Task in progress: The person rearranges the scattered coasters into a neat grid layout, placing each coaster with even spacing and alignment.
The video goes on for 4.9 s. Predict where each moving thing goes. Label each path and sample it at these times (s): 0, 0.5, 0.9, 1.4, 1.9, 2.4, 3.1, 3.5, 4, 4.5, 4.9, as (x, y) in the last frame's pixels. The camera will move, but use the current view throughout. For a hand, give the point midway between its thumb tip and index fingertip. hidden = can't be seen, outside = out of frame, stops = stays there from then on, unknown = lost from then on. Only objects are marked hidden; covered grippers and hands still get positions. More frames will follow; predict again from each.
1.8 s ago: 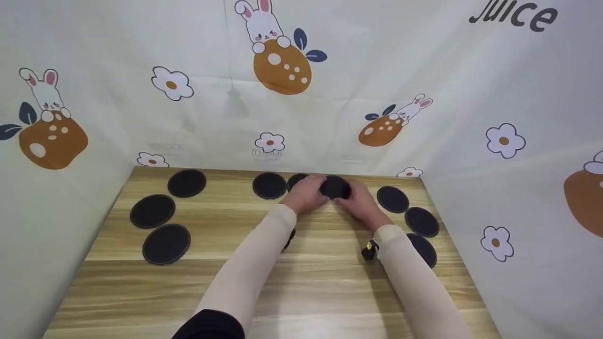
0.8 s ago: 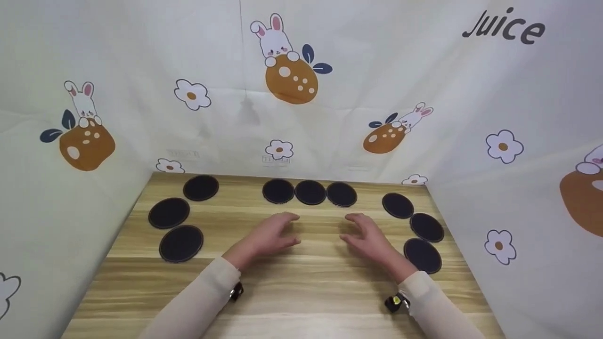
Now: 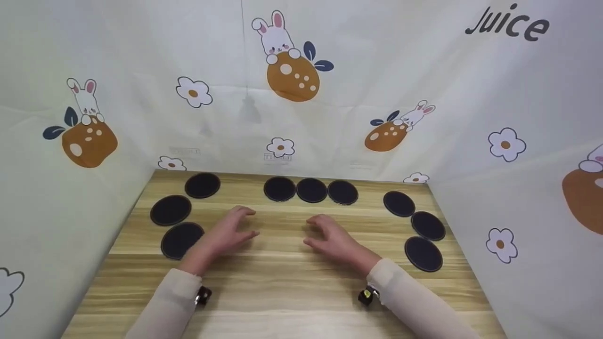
black round coaster: (181, 240) (184, 240) (183, 239) (184, 240) (183, 241) (184, 241) (187, 240) (196, 236) (220, 228) (247, 220) (262, 219)
left hand: (253, 225) (190, 233) (177, 243) (176, 246) (176, 246) (177, 246) (180, 245) (187, 239) (211, 232) (237, 223) (253, 222)
right hand: (302, 233) (255, 233) (222, 234) (198, 236) (190, 240) (188, 242) (192, 241) (201, 237) (226, 230) (253, 223) (267, 223)

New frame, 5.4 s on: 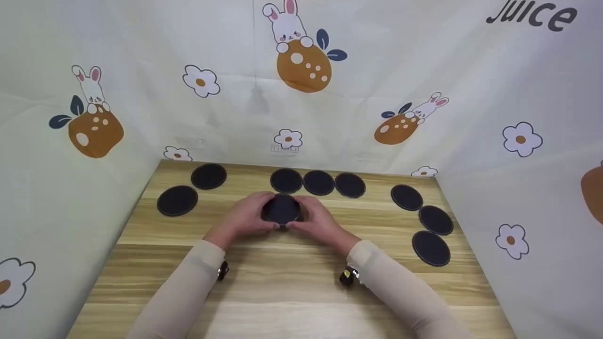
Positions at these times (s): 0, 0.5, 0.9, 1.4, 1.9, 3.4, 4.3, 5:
left hand: (273, 212) (275, 206) (276, 207) (277, 210) (278, 213) (276, 212) (253, 208) (191, 199)
right hand: (286, 214) (289, 208) (290, 208) (288, 211) (289, 212) (289, 214) (274, 215) (234, 211)

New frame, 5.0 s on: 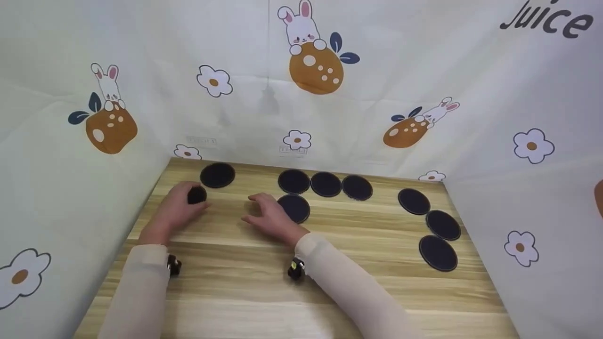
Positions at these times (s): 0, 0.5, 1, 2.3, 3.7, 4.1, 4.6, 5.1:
black round coaster: (191, 196) (189, 196) (188, 197) (186, 198) (196, 193) (213, 188) (244, 184) (275, 186)
left hand: (201, 197) (186, 199) (182, 202) (181, 206) (187, 198) (203, 193) (234, 189) (266, 190)
right hand: (242, 210) (222, 206) (207, 205) (194, 203) (203, 195) (220, 191) (251, 189) (282, 191)

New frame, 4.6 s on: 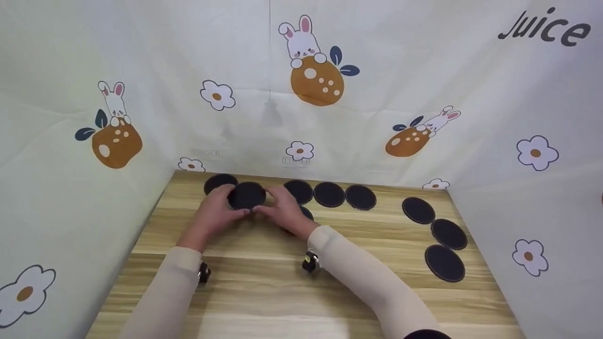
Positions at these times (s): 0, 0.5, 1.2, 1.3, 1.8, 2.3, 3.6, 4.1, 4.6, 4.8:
black round coaster: (247, 196) (278, 198) (308, 202) (311, 203) (325, 206) (332, 206) (334, 218) stops
left hand: (237, 201) (269, 201) (299, 205) (302, 206) (316, 209) (322, 209) (325, 221) stops
right hand: (254, 200) (285, 202) (315, 207) (319, 208) (333, 211) (339, 212) (340, 223) stops

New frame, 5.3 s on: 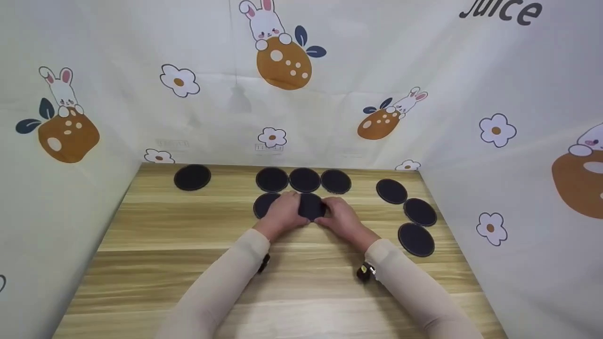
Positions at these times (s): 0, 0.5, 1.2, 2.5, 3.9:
left hand: (301, 212) (300, 210) (285, 213) (373, 235) (405, 243)
right hand: (315, 213) (314, 213) (319, 216) (385, 221) (417, 245)

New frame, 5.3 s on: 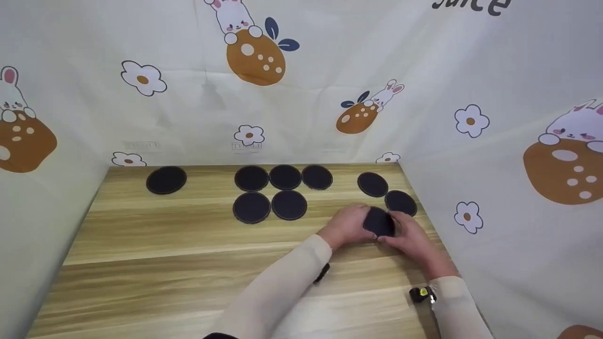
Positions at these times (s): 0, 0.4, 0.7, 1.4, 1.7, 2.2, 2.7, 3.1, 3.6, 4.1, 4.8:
black round coaster: (379, 222) (360, 214) (349, 208) (330, 198) (327, 196) (324, 197) (324, 200) stops
left hand: (370, 227) (351, 218) (340, 211) (321, 200) (317, 198) (314, 200) (314, 204) (314, 208) (315, 209) (314, 209) (333, 216)
right hand: (380, 228) (362, 219) (352, 213) (333, 202) (330, 200) (326, 201) (325, 204) (324, 207) (326, 208) (326, 208) (346, 208)

